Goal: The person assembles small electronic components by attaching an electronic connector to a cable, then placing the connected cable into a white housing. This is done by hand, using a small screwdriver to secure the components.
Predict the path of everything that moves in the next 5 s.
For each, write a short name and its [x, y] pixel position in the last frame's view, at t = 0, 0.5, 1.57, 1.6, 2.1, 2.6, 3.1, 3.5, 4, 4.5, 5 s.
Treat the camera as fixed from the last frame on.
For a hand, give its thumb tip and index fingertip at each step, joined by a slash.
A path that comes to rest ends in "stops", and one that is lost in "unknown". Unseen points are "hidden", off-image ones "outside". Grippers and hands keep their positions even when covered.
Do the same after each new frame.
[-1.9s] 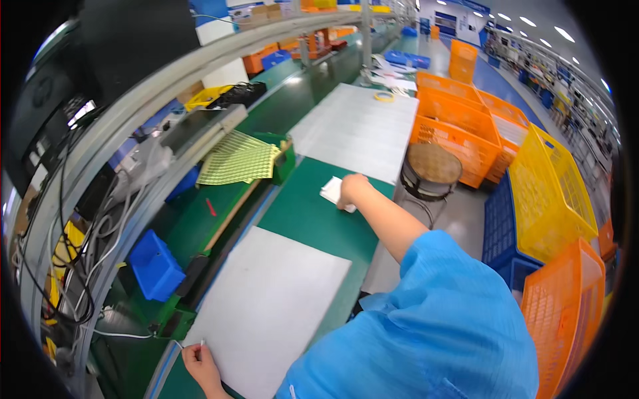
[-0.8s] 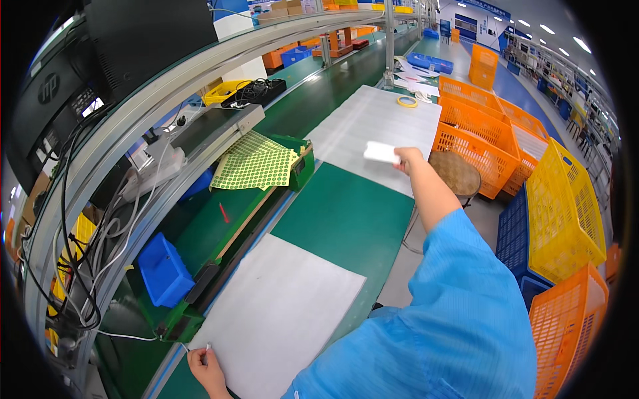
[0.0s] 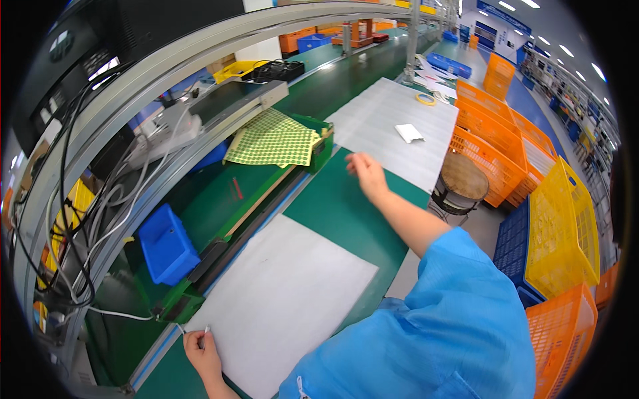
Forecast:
white USB cable: [155, 317] [164, 309] stops
left hand: [208, 337]/[205, 338] [215, 327]/[213, 329] [228, 330]/[224, 329] stops
right hand: [354, 158]/[347, 161] [239, 329]/[240, 327] [237, 322]/[231, 317] [236, 322]/[230, 318] [233, 316]/[237, 316] [234, 317]/[238, 317] [230, 314]/[241, 317] [230, 315]/[240, 315] [230, 315]/[240, 317] [232, 316]/[232, 313] [234, 319]/[234, 315]

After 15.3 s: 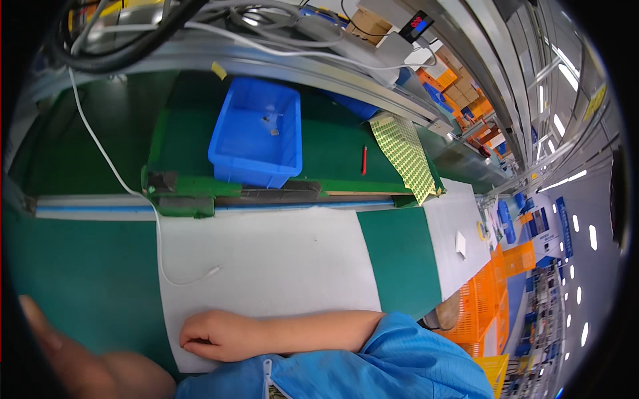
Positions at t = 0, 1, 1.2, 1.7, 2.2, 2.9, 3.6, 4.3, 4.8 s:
white USB cable: [140, 195] [140, 195] [144, 188] [150, 182] [152, 173] [141, 184] stops
right hand: [192, 347]/[191, 346] [201, 322]/[196, 324] [199, 321]/[195, 324] [202, 323]/[197, 326] [201, 320]/[198, 324] [213, 257]/[210, 238] [207, 267]/[205, 244] [213, 258]/[210, 258] [213, 259]/[210, 258]

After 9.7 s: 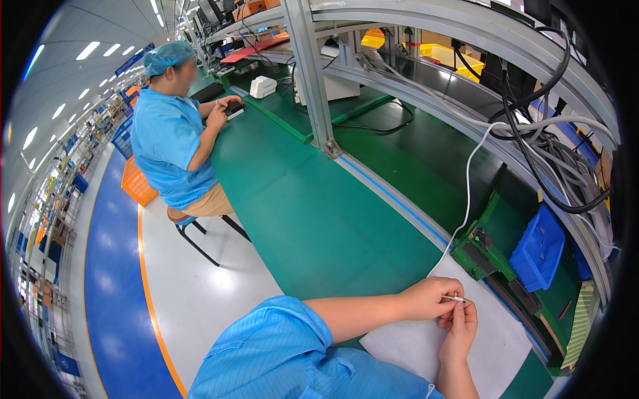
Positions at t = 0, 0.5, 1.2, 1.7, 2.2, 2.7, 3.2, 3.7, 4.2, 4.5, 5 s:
white USB cable: [464, 225] [464, 225] [456, 218] [457, 241] [456, 244] stops
right hand: [461, 302]/[452, 305] [461, 302]/[454, 303] [456, 303]/[451, 294] [451, 306]/[446, 300] stops

